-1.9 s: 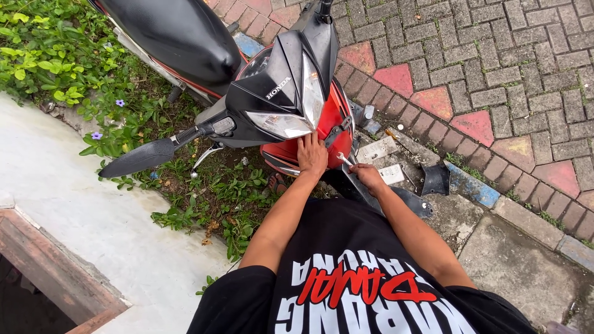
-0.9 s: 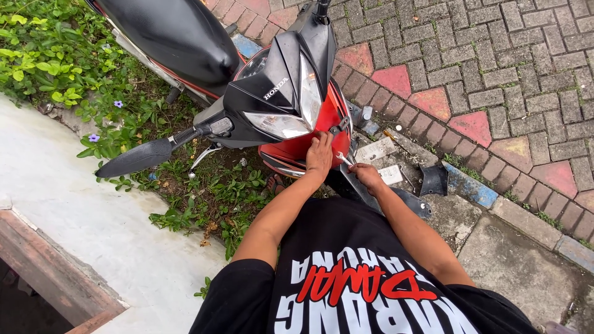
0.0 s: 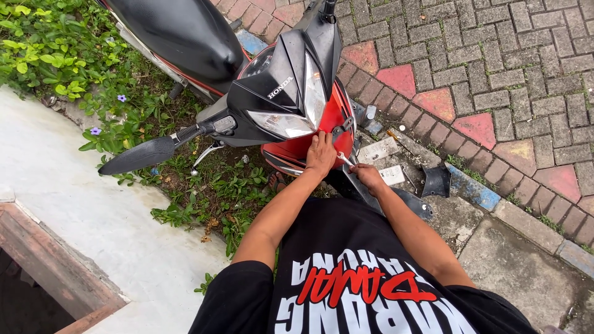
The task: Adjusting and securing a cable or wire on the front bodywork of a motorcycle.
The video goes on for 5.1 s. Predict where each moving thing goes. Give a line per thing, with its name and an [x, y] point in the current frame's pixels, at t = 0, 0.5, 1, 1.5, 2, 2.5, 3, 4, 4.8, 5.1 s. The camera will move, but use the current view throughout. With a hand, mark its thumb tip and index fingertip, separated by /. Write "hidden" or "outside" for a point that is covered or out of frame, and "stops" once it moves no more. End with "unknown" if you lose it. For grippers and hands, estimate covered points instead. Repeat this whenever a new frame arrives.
small silver wrench: [347, 161] [349, 161] [347, 161] [348, 163] [348, 160] [339, 145] [327, 139] [343, 157] [332, 139] [332, 156]
left hand: [328, 146]/[328, 146] [326, 145]/[324, 144] [324, 146]/[323, 146] [324, 147]/[324, 149] [324, 148]/[325, 146] [310, 158]/[312, 153] [314, 162]/[314, 156] [313, 162]/[317, 151] stops
right hand: [349, 166]/[348, 170] [351, 165]/[350, 170] [349, 166]/[349, 171] [350, 167]/[349, 171] [350, 165]/[349, 170] [347, 144]/[349, 142] [332, 134]/[334, 130] [347, 158]/[350, 160] [335, 138]/[337, 133] [332, 158]/[329, 165]

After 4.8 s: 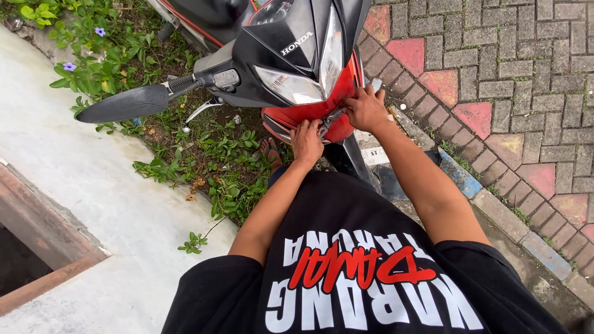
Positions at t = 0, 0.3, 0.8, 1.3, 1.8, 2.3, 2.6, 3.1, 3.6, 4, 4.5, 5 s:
small silver wrench: [340, 111] [337, 129] [341, 131] [337, 113] [335, 112] [335, 113] [338, 114] [338, 127] [340, 121] [346, 115] [337, 112] [337, 113]
right hand: [343, 110]/[346, 106] [337, 131]/[333, 138] [347, 134]/[349, 137] [342, 111]/[347, 104] [341, 109]/[346, 102] [341, 110]/[345, 104] [344, 112]/[348, 108] [340, 130]/[341, 136] [343, 126]/[343, 133] [354, 114]/[359, 113] [343, 108]/[345, 102] [346, 109]/[347, 105]

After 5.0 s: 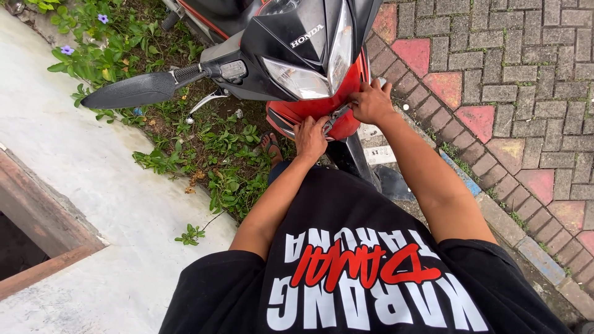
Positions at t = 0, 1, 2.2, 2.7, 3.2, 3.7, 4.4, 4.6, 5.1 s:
small silver wrench: [343, 109] [344, 109] [339, 111] [337, 124] [347, 129] [344, 108] [341, 109] [346, 111] [343, 123]
right hand: [351, 106]/[352, 102] [351, 110]/[354, 105] [343, 102]/[343, 99] [338, 129]/[336, 136] [350, 131]/[352, 137] [352, 105]/[358, 98] [348, 103]/[350, 99] [351, 110]/[354, 106] [343, 125]/[344, 130]

